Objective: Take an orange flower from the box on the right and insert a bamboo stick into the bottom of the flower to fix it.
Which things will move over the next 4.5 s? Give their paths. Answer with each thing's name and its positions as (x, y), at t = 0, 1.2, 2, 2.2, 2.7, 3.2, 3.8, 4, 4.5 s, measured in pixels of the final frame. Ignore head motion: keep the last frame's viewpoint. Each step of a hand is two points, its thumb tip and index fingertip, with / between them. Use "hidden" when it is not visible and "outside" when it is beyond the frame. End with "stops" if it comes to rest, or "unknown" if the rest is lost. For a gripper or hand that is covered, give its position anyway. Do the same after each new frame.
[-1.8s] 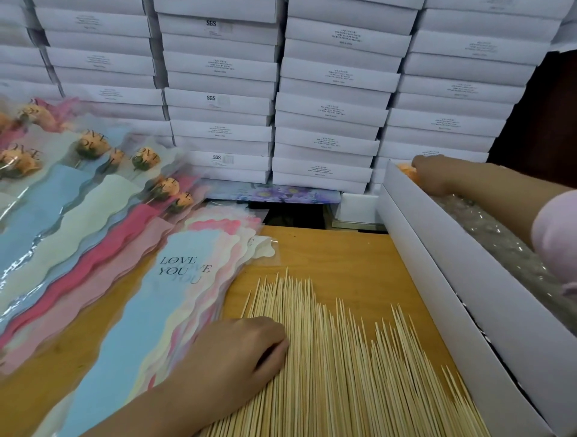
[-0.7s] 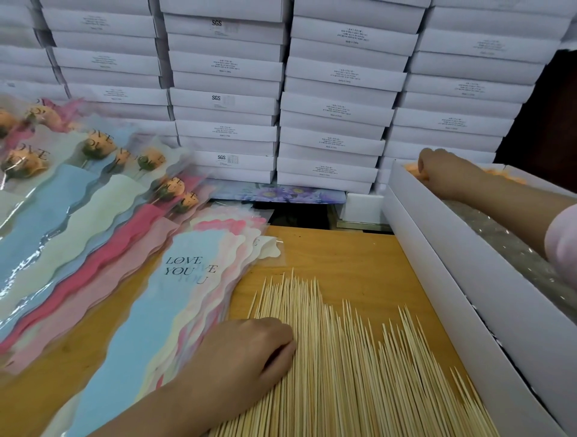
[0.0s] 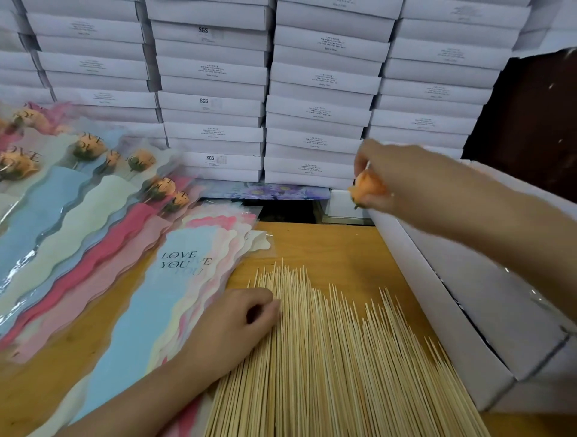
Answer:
orange rose head: (367, 188) (246, 256) (250, 260) stops
thin bamboo stick: hidden hidden hidden hidden (314, 322) (329, 325) (354, 351) stops
left hand: (281, 297)/(254, 323) (255, 268)/(251, 255) (252, 268)/(251, 249) (252, 268)/(251, 249) (251, 267)/(251, 249) (250, 265)/(252, 246) (248, 267)/(249, 250) (249, 265)/(249, 249) (253, 265)/(252, 246)
right hand: (352, 191)/(358, 174) (294, 282)/(296, 255) (298, 292)/(290, 263) (304, 290)/(293, 261) (306, 264)/(307, 236) (307, 262)/(300, 238) (281, 293)/(261, 285) stops

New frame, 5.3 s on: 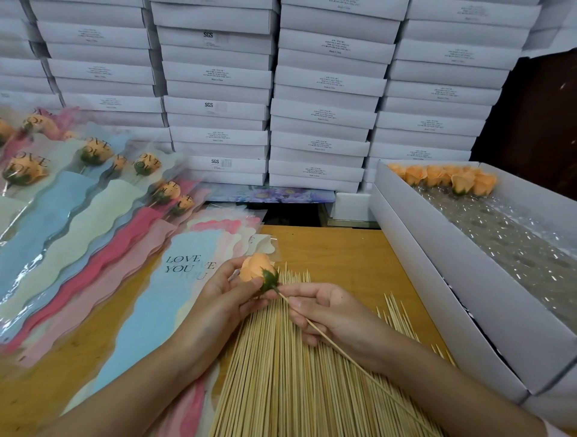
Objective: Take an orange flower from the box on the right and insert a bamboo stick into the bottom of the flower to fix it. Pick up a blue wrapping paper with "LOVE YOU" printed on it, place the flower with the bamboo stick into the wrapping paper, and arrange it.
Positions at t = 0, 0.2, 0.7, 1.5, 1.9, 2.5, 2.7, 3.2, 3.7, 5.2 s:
orange rose head: (259, 272) (260, 272) (202, 221) (231, 161) (271, 164) (275, 167) (278, 165) (322, 156) (327, 160) (425, 74)
thin bamboo stick: (355, 363) (356, 362) (323, 335) (307, 289) (319, 292) (321, 295) (323, 295) (334, 284) (336, 287) (355, 189)
blue LOVE YOU wrapping sleeve: (150, 321) (150, 321) (150, 321) (150, 321) (151, 326) (148, 328) (148, 325) (218, 354) (236, 380) (256, 403)
left hand: (261, 283)/(266, 262) (264, 279)/(267, 261) (207, 226)/(204, 220) (172, 257)/(165, 241) (174, 269)/(161, 246) (166, 247)/(170, 244) (174, 242)/(186, 239) (246, 288)/(263, 256) (261, 294)/(261, 295) (271, 296)/(268, 298)
right hand: (285, 302)/(272, 289) (285, 298)/(268, 292) (285, 299)/(267, 307) (301, 284)/(286, 283) (309, 275)/(295, 273) (308, 273)/(296, 272) (310, 272)/(299, 271) (328, 260)/(318, 257) (330, 259)/(321, 256) (346, 204)/(342, 191)

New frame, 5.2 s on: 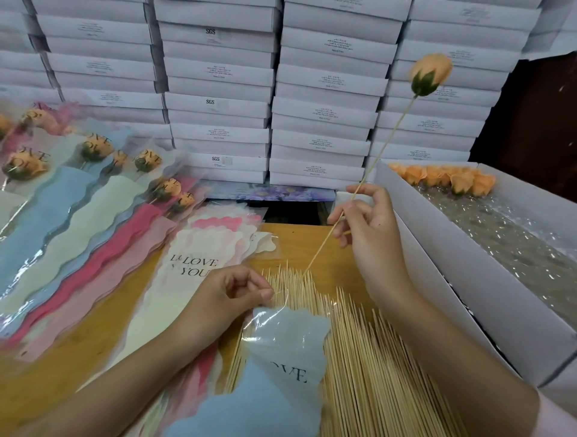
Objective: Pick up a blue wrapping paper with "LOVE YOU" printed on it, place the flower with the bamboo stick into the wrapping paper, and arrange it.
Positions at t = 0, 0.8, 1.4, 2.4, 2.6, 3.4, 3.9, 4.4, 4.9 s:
orange rose head: (429, 74) (347, 149) (320, 156) (387, 153) (390, 155) (352, 182) (358, 190) (336, 205) (336, 205)
thin bamboo stick: (358, 187) (313, 247) (295, 263) (321, 255) (322, 255) (296, 279) (296, 284) (283, 298) (277, 299)
blue LOVE YOU wrapping sleeve: (262, 396) (273, 398) (267, 391) (256, 368) (255, 368) (257, 368) (256, 368) (252, 366) (250, 361)
left hand: (274, 293)/(270, 295) (265, 280)/(264, 286) (261, 271)/(257, 265) (288, 319)/(264, 317) (290, 320)/(266, 318) (282, 313)/(279, 316) (287, 322)/(276, 319) (281, 316)/(290, 304) (278, 310)/(286, 305)
right hand: (348, 202)/(345, 190) (314, 229)/(309, 231) (293, 245)/(296, 250) (348, 207)/(365, 181) (352, 208)/(354, 187) (345, 215)/(317, 229) (351, 210)/(337, 201) (346, 217)/(317, 224) (340, 215)/(336, 223)

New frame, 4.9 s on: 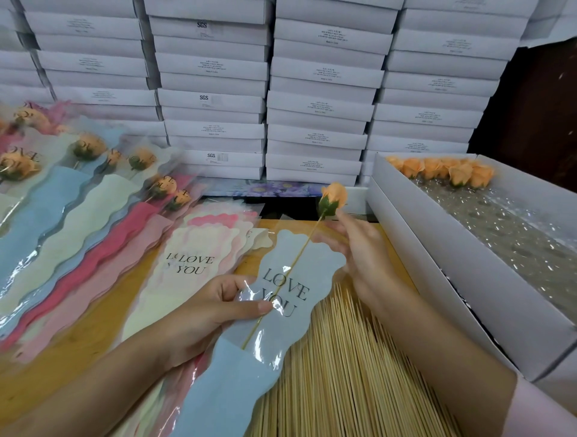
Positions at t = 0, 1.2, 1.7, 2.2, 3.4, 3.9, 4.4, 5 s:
orange rose head: (332, 200) (320, 230) (307, 237) (306, 242) (295, 258) (291, 255) (290, 263) (283, 285)
thin bamboo stick: (274, 296) (251, 320) (240, 330) (239, 334) (219, 341) (219, 338) (212, 346) (203, 365)
blue LOVE YOU wrapping sleeve: (246, 359) (234, 349) (232, 349) (232, 351) (222, 349) (219, 344) (215, 346) (212, 357)
left hand: (273, 307)/(282, 301) (272, 304)/(275, 303) (269, 303)/(274, 297) (271, 306)/(277, 299) (261, 309)/(277, 281) (248, 284)/(271, 276) (256, 292)/(286, 270) (256, 304)/(280, 295)
right hand: (335, 210)/(332, 218) (328, 219)/(325, 212) (316, 220)/(313, 223) (307, 228)/(316, 236) (319, 220)/(315, 235) (296, 241)/(313, 246) (307, 233)/(323, 241) (301, 235)/(311, 244)

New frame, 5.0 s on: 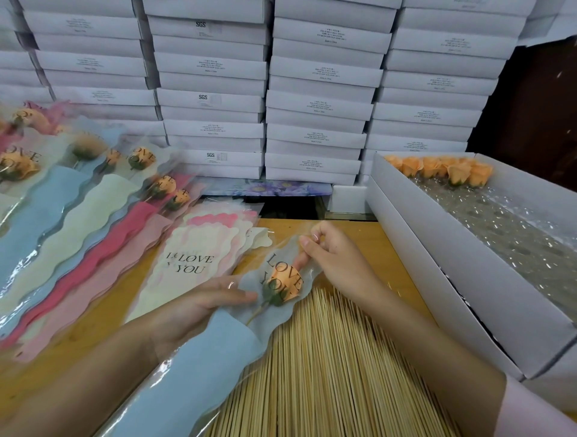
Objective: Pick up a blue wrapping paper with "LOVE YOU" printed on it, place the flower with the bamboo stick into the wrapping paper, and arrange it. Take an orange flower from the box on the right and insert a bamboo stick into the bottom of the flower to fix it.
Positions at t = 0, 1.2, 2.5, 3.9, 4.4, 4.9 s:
orange rose head: (282, 284) (281, 271) hidden hidden hidden (27, 145)
thin bamboo stick: (203, 363) (221, 355) hidden hidden hidden hidden
blue LOVE YOU wrapping sleeve: (212, 356) (222, 348) hidden hidden hidden (41, 141)
left hand: (256, 302)/(279, 294) (260, 290)/(278, 266) unknown
right hand: (301, 234)/(310, 243) (293, 241)/(282, 243) unknown

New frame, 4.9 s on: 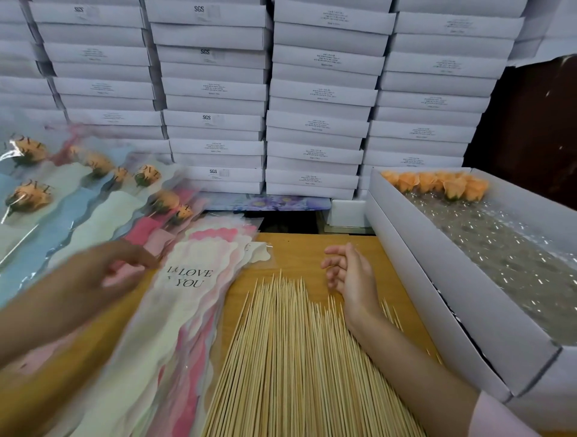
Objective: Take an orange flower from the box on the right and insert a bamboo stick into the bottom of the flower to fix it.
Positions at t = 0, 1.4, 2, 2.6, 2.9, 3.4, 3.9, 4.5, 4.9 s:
orange rose head: (454, 187) (454, 187) hidden hidden hidden hidden (475, 193) (356, 237) (280, 296)

